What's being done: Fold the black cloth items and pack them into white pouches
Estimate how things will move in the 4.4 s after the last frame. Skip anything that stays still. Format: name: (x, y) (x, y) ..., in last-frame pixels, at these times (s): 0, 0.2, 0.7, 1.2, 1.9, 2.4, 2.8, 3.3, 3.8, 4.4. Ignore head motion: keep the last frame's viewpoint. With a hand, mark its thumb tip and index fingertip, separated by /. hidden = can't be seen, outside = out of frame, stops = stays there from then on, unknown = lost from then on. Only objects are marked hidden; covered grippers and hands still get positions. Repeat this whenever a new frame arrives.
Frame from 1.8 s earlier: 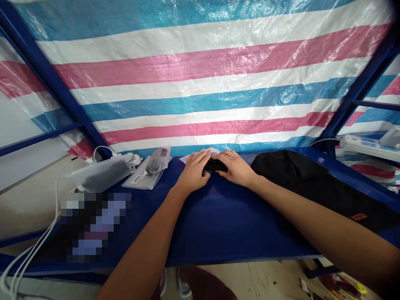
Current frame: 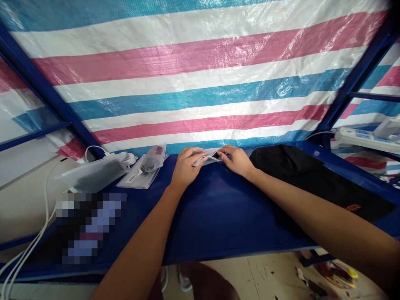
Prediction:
rolled black cloth: (214, 156) (204, 152) (196, 152) (196, 150) hidden hidden hidden hidden hidden hidden
white translucent pouch: (206, 157) (203, 153) (198, 154) (198, 153) (208, 153) (134, 144) (100, 177) stops
small black cloth: (283, 160) (283, 160) (283, 160) (283, 160) (283, 160) (283, 160) (283, 160) (283, 160) (279, 174) (240, 188)
left hand: (205, 159)/(209, 154) (190, 152)/(193, 144) (213, 164)/(209, 148) (211, 159)/(215, 157) (191, 153)/(190, 148) (196, 162)/(196, 163) (196, 163)/(198, 164) (194, 162)/(194, 163) (193, 163)/(194, 164) (175, 154)/(178, 152)
right hand: (220, 154)/(215, 154) (216, 158)/(213, 150) (216, 158)/(214, 150) (215, 159)/(218, 156) (221, 151)/(223, 152) (155, 130)/(162, 131) (118, 154)/(123, 151) (248, 165)/(253, 156) (254, 168)/(255, 162) (231, 172)/(220, 165)

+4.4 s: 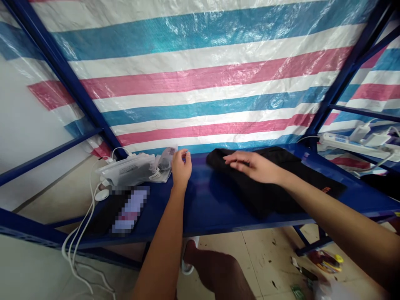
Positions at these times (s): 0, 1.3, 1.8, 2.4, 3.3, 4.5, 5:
small black cloth: (241, 177) (213, 171) (210, 172) (218, 176) (204, 175) (212, 165) (211, 166)
left hand: (189, 154)/(191, 153) (203, 165)/(199, 166) (203, 160)/(201, 162) (207, 163)/(207, 164) (197, 163)/(197, 164) (207, 168)/(203, 154) (209, 165)/(203, 154)
right hand: (234, 166)/(226, 162) (226, 153)/(224, 155) (219, 156)/(219, 155) (216, 166)/(212, 164) (217, 178)/(205, 175) (216, 159)/(221, 152) (215, 163)/(216, 147)

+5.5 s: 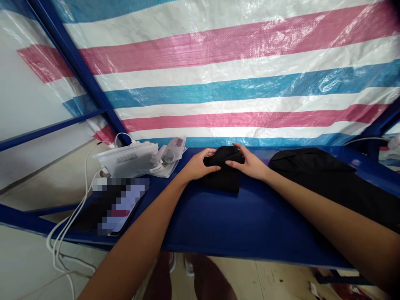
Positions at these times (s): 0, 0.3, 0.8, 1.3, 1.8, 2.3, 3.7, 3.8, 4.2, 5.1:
small black cloth: (223, 168) (225, 161) (225, 161) (224, 159) (225, 159) (226, 159) (225, 159) (225, 159) (225, 158) (224, 162)
left hand: (221, 169)/(218, 152) (217, 161)/(220, 148) (222, 171)/(223, 161) (219, 164)/(221, 162) (222, 161)/(223, 165) (220, 159)/(219, 159) (221, 164)/(221, 160) (221, 164)/(221, 160) (221, 162)/(218, 159) (222, 167)/(221, 160)
right hand: (228, 162)/(231, 144) (229, 161)/(230, 146) (236, 165)/(226, 161) (229, 167)/(225, 159) (228, 159)/(225, 159) (227, 174)/(226, 167) (228, 167)/(226, 158) (228, 168)/(223, 158) (227, 164)/(226, 157) (226, 168)/(222, 158)

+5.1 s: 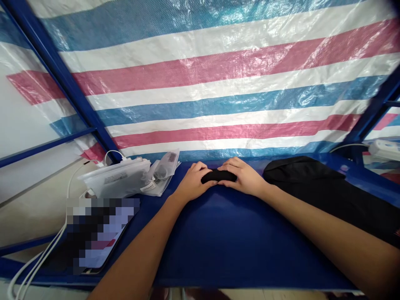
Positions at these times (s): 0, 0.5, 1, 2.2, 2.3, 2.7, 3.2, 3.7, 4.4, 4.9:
small black cloth: (219, 176) (219, 176) (216, 180) (216, 180) (216, 180) (219, 179) (222, 179) (230, 156) (224, 165) (226, 160)
white translucent pouch: hidden hidden (162, 175) (176, 167) (180, 167) (195, 166) (203, 169) (198, 167) (203, 168) (205, 162)
left hand: (217, 181)/(216, 174) (216, 175)/(219, 173) (189, 169)/(179, 163) (189, 165)/(185, 163) (190, 165)/(188, 165) (205, 169)/(207, 166) (213, 174)/(220, 170) (200, 171)/(210, 168) (205, 176)/(212, 161) (204, 169)/(213, 159)
right hand: (221, 182)/(217, 172) (220, 177)/(221, 175) (221, 179)/(223, 178) (220, 179)/(223, 177) (220, 179)/(223, 177) (220, 179)/(223, 177) (221, 185)/(221, 177) (237, 163)/(233, 149) (220, 175)/(224, 162) (223, 167)/(227, 158)

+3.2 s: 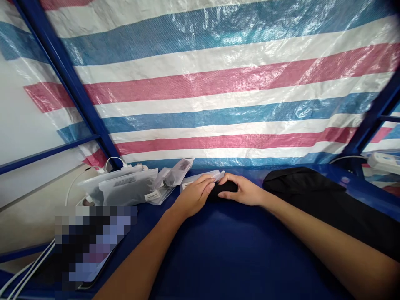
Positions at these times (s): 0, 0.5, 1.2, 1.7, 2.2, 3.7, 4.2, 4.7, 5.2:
small black cloth: (222, 189) (229, 165) (224, 174) (225, 170) (224, 176) (222, 180) (222, 180) (218, 176) (214, 173)
white translucent pouch: (203, 178) (198, 175) (203, 177) (205, 171) (210, 170) (217, 177) (219, 178) (224, 174) (214, 173)
left hand: (212, 183)/(220, 179) (200, 180)/(210, 177) (205, 185)/(212, 170) (203, 178)/(213, 168) (208, 177)/(213, 164) (208, 180)/(216, 178) (212, 180)/(219, 171) (222, 187)/(229, 178) (197, 169)/(201, 165)
right hand: (220, 195)/(221, 187) (237, 173)/(233, 159) (220, 185)/(224, 171) (223, 176)/(227, 168) (223, 184)/(224, 169) (230, 184)/(223, 178) (225, 184)/(217, 175) (221, 184)/(217, 186) (225, 181)/(228, 173)

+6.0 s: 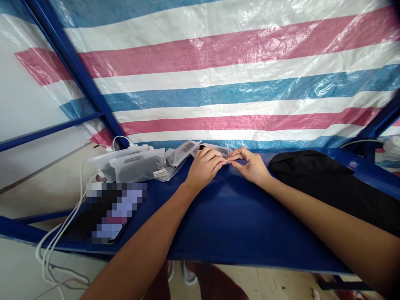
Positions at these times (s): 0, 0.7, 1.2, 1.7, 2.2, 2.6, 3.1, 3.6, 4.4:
white translucent pouch: (216, 152) (228, 149) (212, 152) (199, 145) (206, 153) stops
white translucent pouch: hidden hidden hidden hidden (168, 171) (168, 172) (157, 158) (259, 128) (237, 145)
left hand: (225, 161)/(225, 162) (207, 149)/(208, 150) (200, 149)/(202, 148) (212, 157)/(219, 152) (219, 166)/(221, 168) (170, 183)/(173, 178) (130, 149)/(130, 144) (251, 160)/(261, 157) (228, 163)/(232, 164)
right hand: (229, 162)/(231, 157) (250, 139)/(260, 139) (238, 151)/(243, 140) (232, 159)/(233, 153) (231, 161)/(231, 154) (232, 161)/(231, 154) (232, 161)/(231, 154) (241, 151)/(238, 146) (241, 145)/(241, 143)

